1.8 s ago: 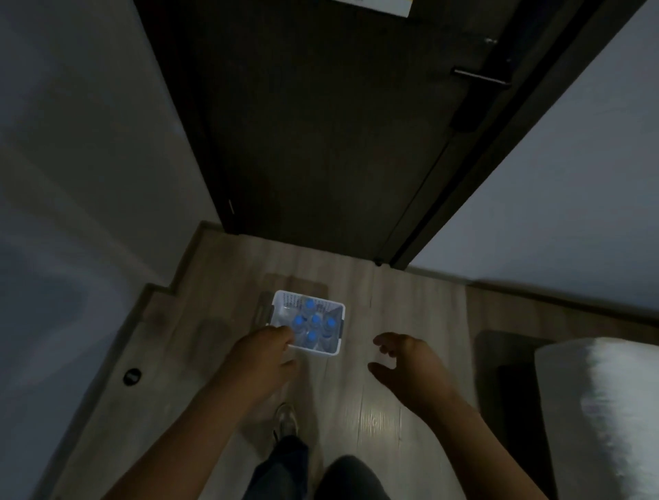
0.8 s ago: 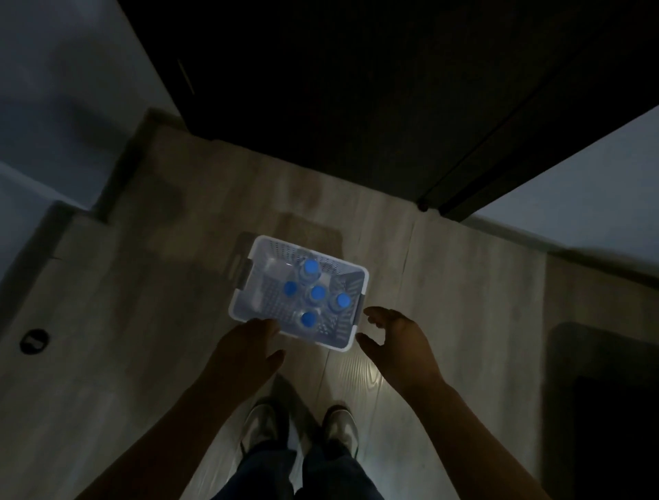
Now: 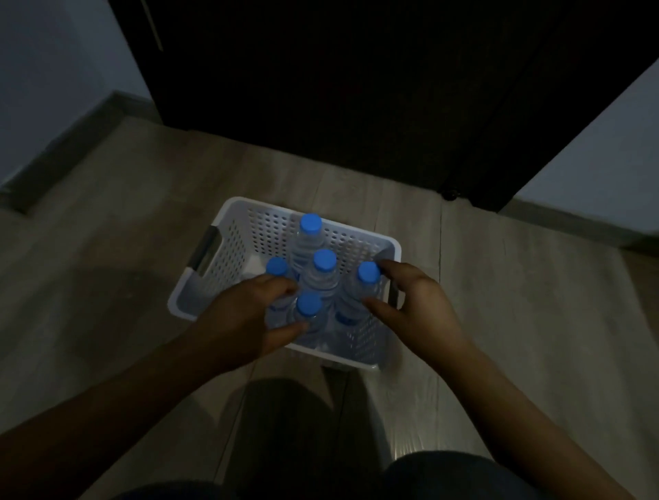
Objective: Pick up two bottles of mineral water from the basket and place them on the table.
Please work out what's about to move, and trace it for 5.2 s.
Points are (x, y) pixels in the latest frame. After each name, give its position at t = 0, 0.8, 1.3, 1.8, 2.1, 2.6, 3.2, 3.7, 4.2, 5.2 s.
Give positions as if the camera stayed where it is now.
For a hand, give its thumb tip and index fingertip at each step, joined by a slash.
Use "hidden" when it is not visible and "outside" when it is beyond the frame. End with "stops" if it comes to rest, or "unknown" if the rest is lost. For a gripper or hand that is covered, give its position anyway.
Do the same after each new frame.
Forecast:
clear water bottle with blue cap and label: (308, 318) (309, 320) (310, 307) (307, 150) outside hidden hidden hidden hidden hidden
clear water bottle with blue cap and label: (357, 296) (357, 297) (373, 282) (430, 126) outside hidden hidden hidden hidden hidden
left hand: (306, 326)/(307, 289) (320, 319)/(320, 294) (323, 285)/(328, 256) (331, 52)/(346, 44) unknown
right hand: (365, 299)/(370, 260) (356, 282)/(357, 264) (380, 258)/(378, 238) outside unknown

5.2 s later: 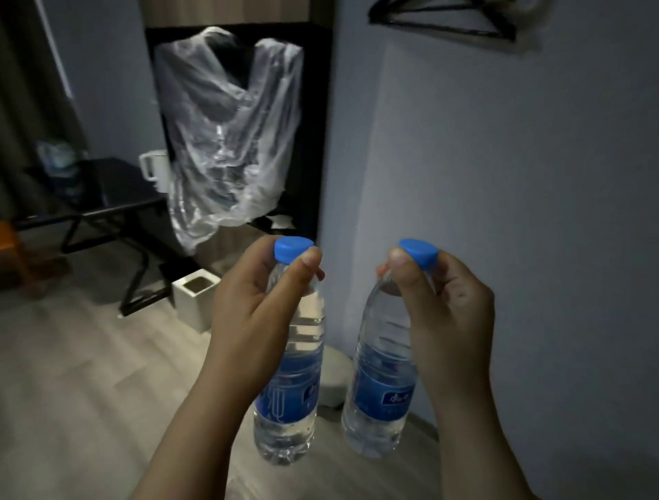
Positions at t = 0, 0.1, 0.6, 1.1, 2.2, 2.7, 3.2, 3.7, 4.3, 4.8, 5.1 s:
clear water bottle with blue cap and label: (290, 353) (249, 343) (187, 259) (164, 215) (13, 155) (16, 133) outside outside outside outside outside
clear water bottle with blue cap and label: (388, 353) (341, 336) (250, 245) (215, 210) (59, 152) (56, 132) (19, 121) (5, 117) (9, 112) outside outside
left hand: (312, 252)/(320, 259) (264, 243)/(274, 255) (184, 189)/(192, 198) (151, 158)/(155, 170) (5, 120)/(9, 128) (7, 104)/(10, 113) outside outside outside outside outside
right hand: (403, 256)/(389, 258) (348, 246)/(340, 248) (241, 184)/(237, 188) (197, 158)/(193, 167) (46, 116)/(47, 124) (43, 102)/(44, 108) (6, 94)/(7, 99) outside (1, 93)/(2, 96) outside outside

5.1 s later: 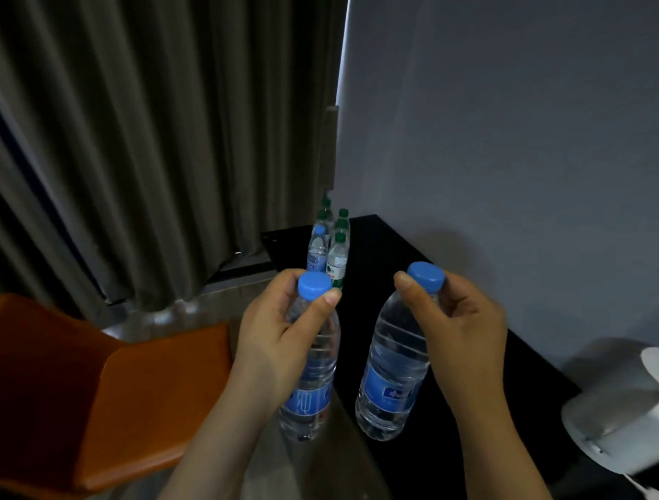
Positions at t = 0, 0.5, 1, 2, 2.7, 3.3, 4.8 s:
clear water bottle with blue cap and label: (310, 359) (348, 241) (369, 238) (371, 230) (369, 232) (368, 234) hidden
clear water bottle with blue cap and label: (397, 356) (399, 250) (409, 251) (396, 245) (392, 250) (393, 259) (393, 259)
left hand: (334, 291)/(332, 292) (365, 211)/(360, 214) (381, 222)/(376, 223) (377, 225)/(377, 221) (375, 228)/(374, 225) (374, 228)/(374, 223) (456, 313)/(478, 315)
right hand: (407, 279)/(408, 269) (406, 200)/(407, 200) (410, 218)/(413, 215) (397, 231)/(401, 219) (394, 235)/(400, 226) (395, 252)/(402, 245) (469, 362)/(501, 375)

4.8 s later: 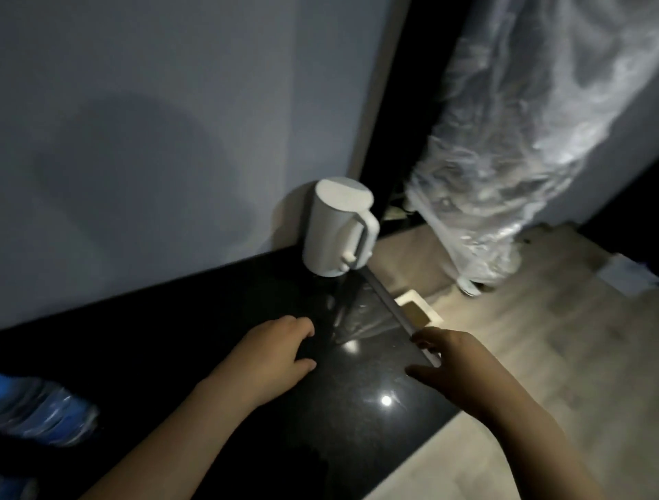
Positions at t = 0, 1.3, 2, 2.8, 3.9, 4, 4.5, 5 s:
left hand: (322, 355)/(323, 325) outside outside outside outside outside outside outside
right hand: (401, 369)/(404, 336) outside outside outside outside outside outside outside

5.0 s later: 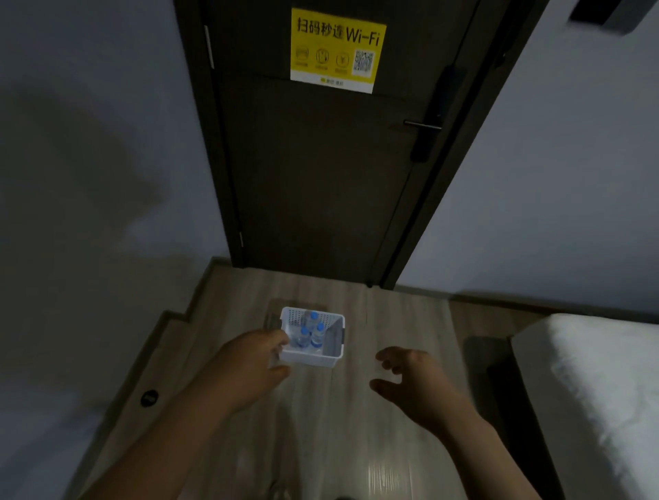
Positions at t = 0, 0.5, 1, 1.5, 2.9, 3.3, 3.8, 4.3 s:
clear water bottle with blue cap and label: (312, 322) (312, 322) (312, 322) (312, 322) (314, 323) (311, 326) (305, 304) (299, 258)
clear water bottle with blue cap and label: (318, 335) (318, 335) (318, 335) (318, 335) (320, 337) (320, 335) (329, 313) (324, 246)
left hand: (292, 366)/(292, 342) (310, 280)/(308, 276) (315, 258)/(309, 257) (306, 289)/(303, 285) (317, 317)/(318, 311) (312, 320)/(313, 313) (306, 303)/(306, 296) (303, 252)/(297, 242)
right hand: (367, 382)/(370, 352) (363, 291)/(364, 278) (353, 272)/(353, 266) (333, 298)/(335, 293) (317, 331)/(321, 324) (317, 331)/(322, 324) (325, 307)/(332, 302) (322, 233)/(330, 231)

